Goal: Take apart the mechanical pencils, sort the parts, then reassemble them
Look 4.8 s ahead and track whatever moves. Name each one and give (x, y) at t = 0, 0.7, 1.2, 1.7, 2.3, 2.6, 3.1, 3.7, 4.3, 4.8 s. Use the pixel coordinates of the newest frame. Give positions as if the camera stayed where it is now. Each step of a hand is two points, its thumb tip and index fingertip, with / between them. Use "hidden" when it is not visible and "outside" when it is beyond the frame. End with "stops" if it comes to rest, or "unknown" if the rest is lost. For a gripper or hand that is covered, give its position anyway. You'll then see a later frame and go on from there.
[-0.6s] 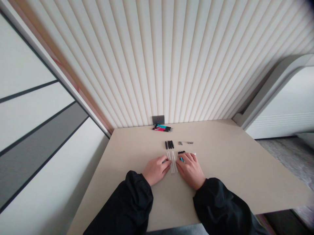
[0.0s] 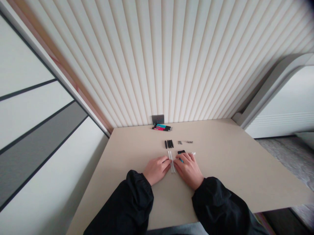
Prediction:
teal pencil barrel with black clip: hidden hidden hidden hidden hidden hidden (160, 157) (170, 158) (173, 156) (169, 156)
left hand: (171, 165)/(172, 163) (170, 164)/(172, 160) (169, 163)/(173, 160) (170, 163)/(172, 159) (169, 163)/(173, 159) (169, 163)/(173, 158) (163, 157)/(166, 153) (171, 161)/(174, 157) (169, 160)/(171, 157) (167, 159)/(169, 158)
right hand: (176, 163)/(174, 163) (175, 163)/(173, 164) (177, 165)/(172, 164) (176, 165)/(171, 162) (176, 166)/(171, 164) (176, 164)/(171, 163) (165, 169)/(163, 164) (176, 157)/(175, 154) (178, 155)/(176, 152) (173, 164)/(170, 156)

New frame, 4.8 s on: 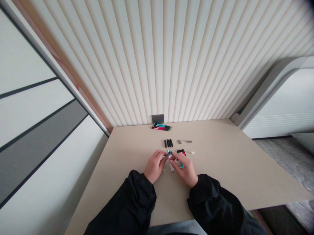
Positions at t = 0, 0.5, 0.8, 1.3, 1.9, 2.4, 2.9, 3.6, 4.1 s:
teal pencil barrel with black clip: (168, 155) (162, 150) stops
right hand: (172, 162)/(169, 154) (164, 173)/(163, 173) (166, 170)/(164, 170) (165, 171)/(167, 170) (165, 170)/(167, 171) (164, 175)/(164, 175) (165, 175)/(163, 176) (165, 174)/(163, 175) (199, 149)/(195, 146)

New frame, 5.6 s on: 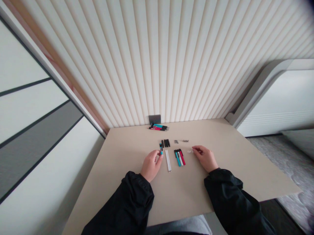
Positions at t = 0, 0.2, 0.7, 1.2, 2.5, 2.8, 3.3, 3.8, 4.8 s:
teal pencil barrel with black clip: (161, 151) (161, 151) (161, 151) (161, 151) (170, 155) (169, 156) (174, 155) stops
left hand: (162, 155)/(162, 156) (162, 155)/(162, 156) (162, 155)/(162, 155) (162, 155)/(162, 156) (172, 164)/(170, 150) (172, 165)/(173, 156) (167, 162)/(171, 157) (169, 165)/(172, 159) (168, 165)/(172, 160)
right hand: (194, 149)/(192, 149) (194, 150)/(192, 149) (194, 150)/(192, 150) (194, 150)/(192, 150) (174, 167)/(170, 162) (175, 167)/(169, 162) (176, 165)/(172, 162) (175, 166)/(175, 167) (176, 164)/(174, 164)

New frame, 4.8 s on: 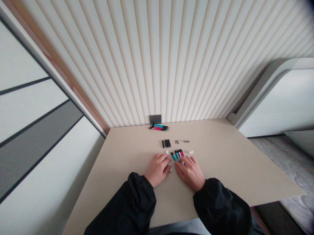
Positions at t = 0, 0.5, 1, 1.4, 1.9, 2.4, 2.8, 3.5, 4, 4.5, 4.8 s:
pink mechanical pencil: (157, 129) (157, 129) (157, 129) (157, 129) (157, 129) (157, 129) (157, 129) (158, 132) (161, 152) (161, 157) (161, 158)
silver cone pencil tip: hidden hidden hidden hidden hidden hidden hidden (165, 130) (170, 150) hidden hidden
black pencil grip: hidden hidden hidden hidden hidden hidden (165, 128) (162, 130) (165, 151) (166, 157) (165, 157)
left hand: (170, 166)/(173, 161) (170, 165)/(173, 161) (170, 165)/(174, 161) (169, 164)/(173, 160) (158, 138)/(160, 138) (162, 142)/(164, 141) (159, 135)/(163, 133) (159, 131)/(159, 132) (160, 153)/(163, 149) (161, 159)/(162, 157) (162, 159)/(162, 157)
right hand: (177, 165)/(175, 164) (177, 164)/(175, 164) (176, 164)/(175, 163) (177, 167)/(174, 166) (179, 165)/(176, 166) (179, 165)/(177, 166) (179, 164)/(176, 167) (178, 162)/(176, 164) (176, 160)/(173, 154) (171, 156)/(172, 161) (170, 157)/(171, 161)

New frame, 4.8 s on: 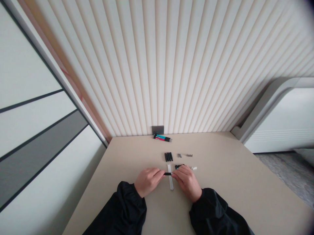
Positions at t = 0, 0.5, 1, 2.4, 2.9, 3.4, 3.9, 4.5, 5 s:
silver cone pencil tip: hidden hidden (174, 173) (173, 173) (175, 171) (201, 156) (195, 156) stops
right hand: (173, 174)/(174, 178) (174, 174)/(174, 180) (172, 176)/(171, 172) (172, 175)/(170, 172) (175, 172)/(174, 169) (201, 155)/(200, 152) (196, 156)/(195, 155) (198, 155)/(196, 150) (169, 175)/(165, 172)

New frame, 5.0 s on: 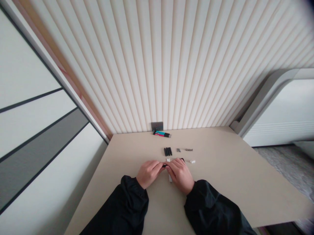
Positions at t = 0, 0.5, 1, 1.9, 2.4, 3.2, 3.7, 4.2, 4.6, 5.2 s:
black pencil grip: (165, 166) (167, 167) (167, 166) (169, 166) (172, 164) (175, 161) (176, 160) (175, 161) (177, 166) (187, 156)
left hand: (163, 168)/(163, 166) (162, 168)/(167, 164) (162, 168)/(166, 163) (162, 168)/(165, 163) (161, 167)/(166, 162) (161, 164)/(158, 167) (160, 164)/(158, 166) (160, 164)/(158, 167) (160, 165)/(159, 167) (157, 164)/(157, 165)
right hand: (167, 168)/(164, 166) (171, 166)/(171, 172) (171, 166)/(170, 169) (170, 167)/(169, 165) (172, 166)/(170, 165) (176, 162)/(172, 159) (177, 160)/(174, 159) (176, 162)/(172, 160) (176, 165)/(171, 161) (183, 155)/(183, 156)

